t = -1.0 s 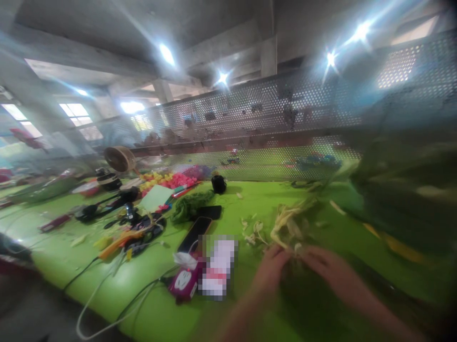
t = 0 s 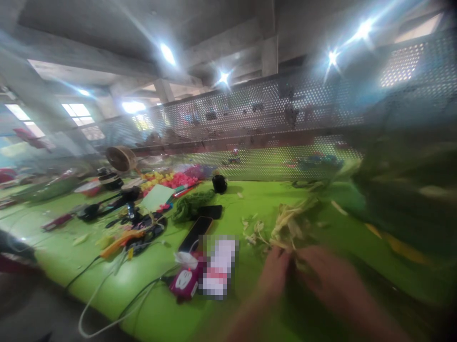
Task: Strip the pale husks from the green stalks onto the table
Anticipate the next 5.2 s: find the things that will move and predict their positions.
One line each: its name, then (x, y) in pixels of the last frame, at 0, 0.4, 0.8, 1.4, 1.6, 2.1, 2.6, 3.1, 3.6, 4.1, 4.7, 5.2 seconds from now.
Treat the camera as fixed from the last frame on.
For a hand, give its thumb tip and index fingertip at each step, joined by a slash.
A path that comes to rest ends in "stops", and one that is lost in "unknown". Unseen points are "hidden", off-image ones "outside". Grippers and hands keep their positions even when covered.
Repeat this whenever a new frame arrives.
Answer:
right hand: (299, 269)/(296, 261) (306, 262)/(305, 273) (307, 254)/(302, 252) (307, 249)/(305, 253) (310, 246)/(305, 244) (309, 253)/(308, 257) (308, 251)/(305, 245) (302, 262)/(299, 265) (309, 252)/(310, 256) (305, 254)/(303, 248) (307, 250)/(308, 256) (312, 248)/(315, 254)

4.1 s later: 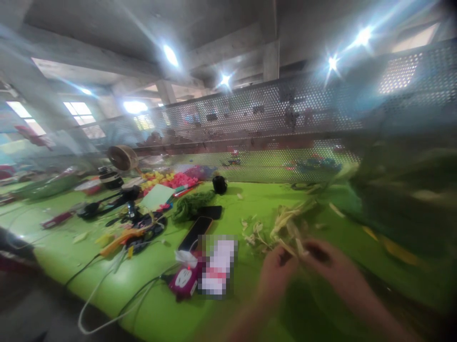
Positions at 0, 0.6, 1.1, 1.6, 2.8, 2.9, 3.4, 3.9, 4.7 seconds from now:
thin green stalk with small pale husks: (297, 251) (295, 249) (298, 255) (296, 253) (296, 252) (298, 254) (300, 253) (300, 256) (299, 267)
left hand: (302, 258)/(303, 258) (286, 244)/(292, 242) (305, 269)/(305, 264) (302, 265)/(299, 249) (290, 254)/(293, 261) (292, 257)/(296, 264) (296, 266)/(297, 272) (301, 266)/(306, 268) (293, 274)/(297, 280)
right hand: (303, 254)/(301, 248) (305, 250)/(305, 256) (310, 248)/(312, 254) (307, 251)/(309, 256) (301, 260)/(298, 258) (303, 255)/(302, 257) (305, 254)/(304, 252) (304, 256)/(305, 260) (318, 240)/(316, 238)

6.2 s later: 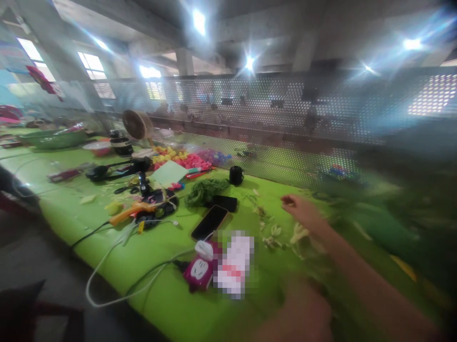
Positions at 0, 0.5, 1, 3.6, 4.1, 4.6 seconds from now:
bunch of long pale husks: (300, 237) (300, 237) (300, 237) (300, 237) (309, 229) (318, 229)
left hand: (342, 331)/(345, 325) (339, 330)/(333, 318) (337, 323)/(337, 315) (320, 285)/(327, 276) (301, 250)/(303, 238) (338, 253)/(335, 242)
right hand: (284, 207)/(281, 204) (304, 243)/(304, 244) (303, 224)/(298, 222) (406, 288)/(383, 273) (327, 245)/(327, 249) (343, 245)/(339, 243)

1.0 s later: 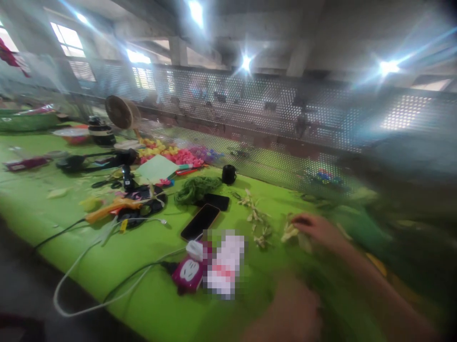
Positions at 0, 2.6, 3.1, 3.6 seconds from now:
bunch of long pale husks: (295, 231) (295, 231) (297, 229) (306, 229)
left hand: (322, 318)/(321, 310) (307, 282)/(314, 274) (291, 249)/(293, 238) (325, 252)/(322, 241)
right hand: (294, 224)/(288, 222) (379, 282)/(360, 269) (313, 244)/(314, 248) (329, 244)/(325, 242)

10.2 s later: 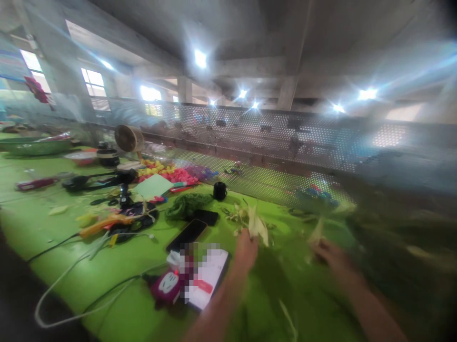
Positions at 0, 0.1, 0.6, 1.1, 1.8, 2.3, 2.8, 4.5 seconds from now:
pale husk piece: (316, 235) (311, 234) (295, 233) (274, 243) (313, 273) (306, 263) (306, 263) (302, 281)
left hand: (257, 235)/(253, 230) (260, 238)/(254, 229) (293, 265)/(291, 263) unknown
right hand: (310, 243)/(311, 246) (306, 245)/(307, 245) (295, 248)/(296, 246) (293, 252)/(293, 258) unknown

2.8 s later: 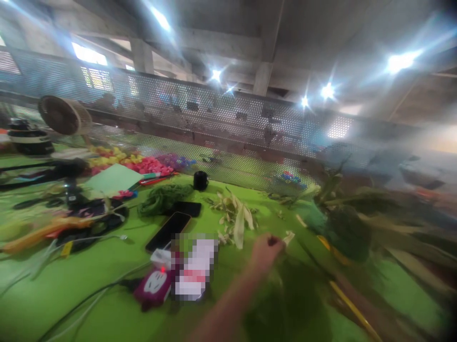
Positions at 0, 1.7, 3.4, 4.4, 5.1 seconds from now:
pale husk piece: (288, 238) (286, 253) hidden hidden hidden
left hand: (284, 244)/(281, 247) (283, 250)/(286, 240) (285, 245)/(283, 250) (290, 247)/(284, 251) (291, 252)/(283, 248)

